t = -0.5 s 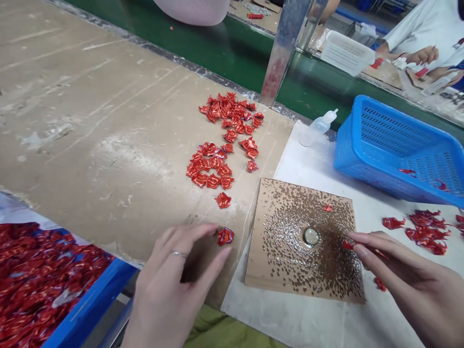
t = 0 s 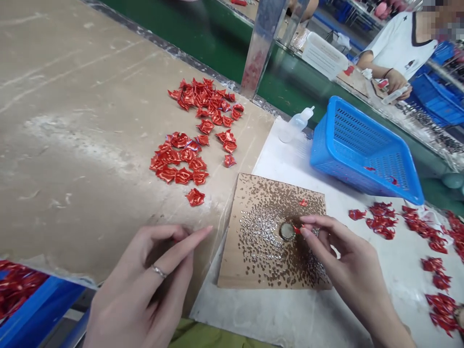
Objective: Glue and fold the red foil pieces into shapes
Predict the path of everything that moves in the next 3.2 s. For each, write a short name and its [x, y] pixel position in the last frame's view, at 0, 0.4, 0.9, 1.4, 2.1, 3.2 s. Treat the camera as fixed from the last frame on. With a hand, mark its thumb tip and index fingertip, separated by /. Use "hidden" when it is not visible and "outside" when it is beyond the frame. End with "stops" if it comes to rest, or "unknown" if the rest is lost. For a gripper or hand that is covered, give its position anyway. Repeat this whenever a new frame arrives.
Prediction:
folded red foil piece: [201, 236] [205, 235] [208, 236] [251, 256] [252, 254] [279, 260]
small red foil piece: [298, 230] [293, 229] [296, 232] [310, 238] [295, 229] [292, 260]
left hand: [185, 252]/[209, 228] [190, 245]/[212, 218] [196, 247]/[214, 224] [238, 262]/[253, 244] [240, 262]/[257, 245] [269, 267]/[271, 278]
right hand: [305, 228]/[298, 223] [300, 229]/[304, 231] [301, 227]/[312, 233] [310, 230]/[324, 240] [300, 228]/[312, 237] [296, 260]/[312, 268]

